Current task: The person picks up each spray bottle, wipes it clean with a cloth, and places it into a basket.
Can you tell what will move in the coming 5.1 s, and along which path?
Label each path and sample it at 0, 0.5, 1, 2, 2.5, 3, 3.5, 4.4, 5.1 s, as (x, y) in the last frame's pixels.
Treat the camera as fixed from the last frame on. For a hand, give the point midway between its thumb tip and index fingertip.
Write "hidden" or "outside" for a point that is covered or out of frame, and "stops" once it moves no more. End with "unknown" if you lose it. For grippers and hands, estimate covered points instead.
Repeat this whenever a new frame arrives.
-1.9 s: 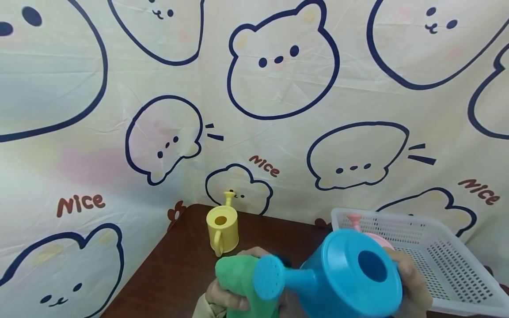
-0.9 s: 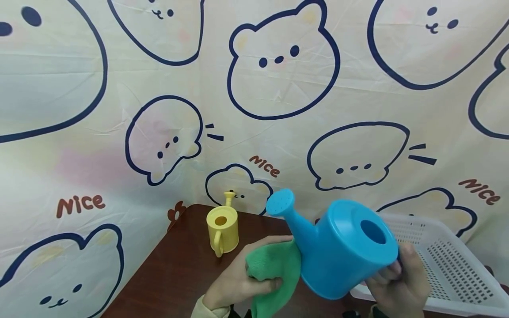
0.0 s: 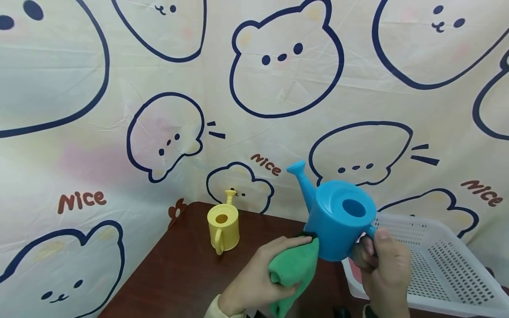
blue watering can: (340, 219) (344, 213) (336, 212) (336, 204) (330, 212) (336, 228) (332, 246) (325, 257) (304, 269)
green cloth: (296, 271) (287, 253) (287, 252) (301, 264) (283, 252) (272, 259) (264, 274) (259, 275) (255, 254)
left hand: (303, 260) (291, 242) (292, 242) (307, 258) (288, 241) (279, 247) (272, 261) (267, 264) (261, 248)
right hand: (368, 242) (385, 240) (370, 234) (369, 233) (363, 235) (372, 237) (369, 241) (363, 244) (342, 248)

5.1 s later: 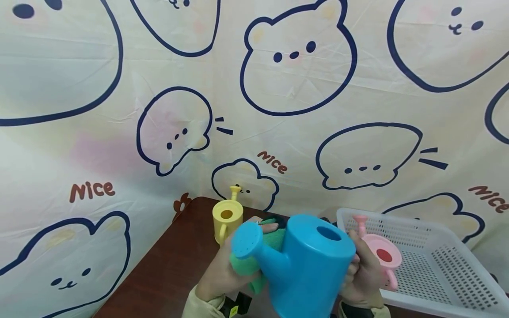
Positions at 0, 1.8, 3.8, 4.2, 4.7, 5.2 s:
blue watering can: (312, 267) (358, 251) (414, 258) stops
green cloth: (263, 251) (269, 276) (205, 218) (193, 214) (196, 215) (202, 214)
left hand: (269, 245) (277, 270) (205, 205) (189, 198) (193, 198) (200, 198)
right hand: (351, 248) (402, 250) (411, 246) (279, 228) (219, 239) (230, 240)

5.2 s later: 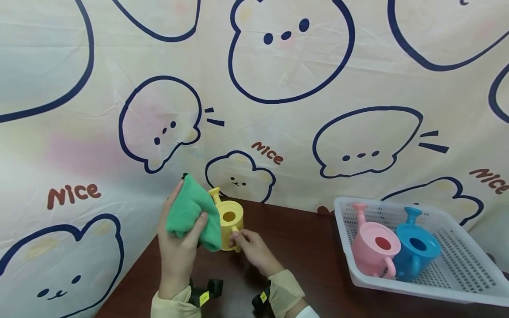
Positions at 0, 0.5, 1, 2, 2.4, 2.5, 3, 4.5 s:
green cloth: (193, 214) (214, 215) (227, 219) (236, 231) (238, 229) (239, 229) (239, 218) (242, 220)
yellow watering can: (230, 223) (254, 223) (291, 227) (311, 242) (317, 239) (318, 238) (311, 229) (292, 224)
left hand: (191, 197) (213, 202) (228, 211) (241, 230) (242, 228) (242, 228) (242, 215) (248, 217)
right hand: (227, 236) (266, 222) (310, 216) (332, 230) (341, 226) (341, 225) (336, 218) (326, 221)

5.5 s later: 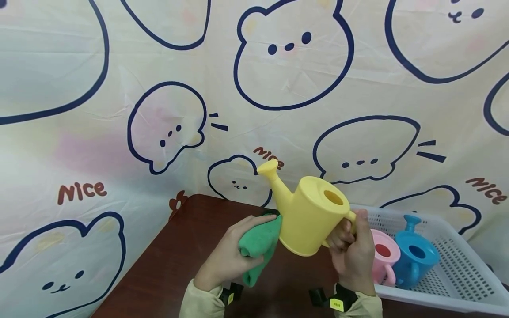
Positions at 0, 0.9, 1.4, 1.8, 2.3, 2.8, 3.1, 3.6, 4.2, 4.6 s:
green cloth: (260, 244) (254, 255) (242, 259) (244, 251) (259, 238) (264, 245) (259, 242) (254, 237) (266, 238) (279, 243)
yellow watering can: (313, 216) (311, 235) (310, 246) (311, 235) (312, 222) (308, 212) (301, 211) (293, 215) (299, 215) (310, 208)
left hand: (267, 236) (264, 239) (244, 247) (247, 236) (262, 220) (269, 226) (264, 222) (258, 217) (273, 232) (284, 243)

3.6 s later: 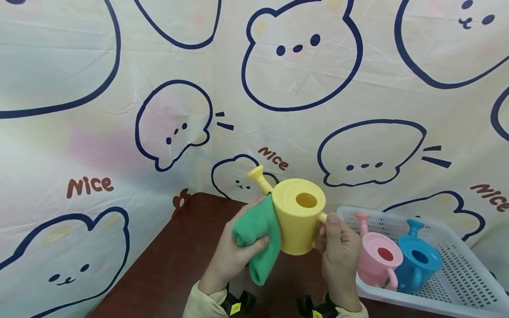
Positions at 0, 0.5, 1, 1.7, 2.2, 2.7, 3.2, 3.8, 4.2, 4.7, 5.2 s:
green cloth: (258, 236) (271, 237) (283, 243) (291, 247) (294, 244) (287, 235) (287, 235) (297, 245) (294, 244) (286, 238) (276, 232)
yellow watering can: (298, 216) (304, 215) (315, 209) (324, 202) (319, 196) (308, 199) (307, 203) (325, 193) (327, 191) (323, 193) (316, 196)
left hand: (263, 216) (278, 231) (288, 243) (296, 248) (299, 245) (292, 233) (293, 233) (302, 244) (300, 239) (292, 230) (282, 222)
right hand: (321, 225) (326, 223) (332, 221) (335, 219) (325, 219) (311, 221) (311, 222) (345, 220) (360, 218) (356, 217) (349, 216)

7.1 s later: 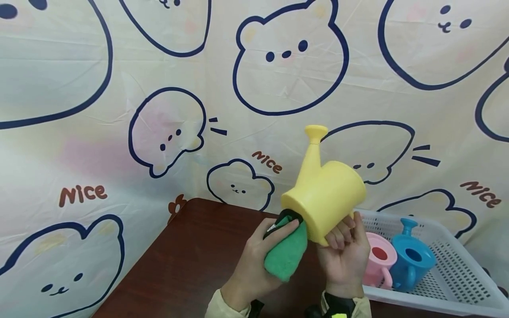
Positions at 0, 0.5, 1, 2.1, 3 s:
green cloth: (285, 247) (280, 254) (274, 258) (252, 261) (253, 253)
yellow watering can: (324, 200) (340, 219) (334, 232) (302, 260) (296, 267)
left hand: (293, 243) (289, 247) (283, 257) (265, 242) (265, 257)
right hand: (351, 218) (362, 219) (358, 221) (331, 232) (317, 228)

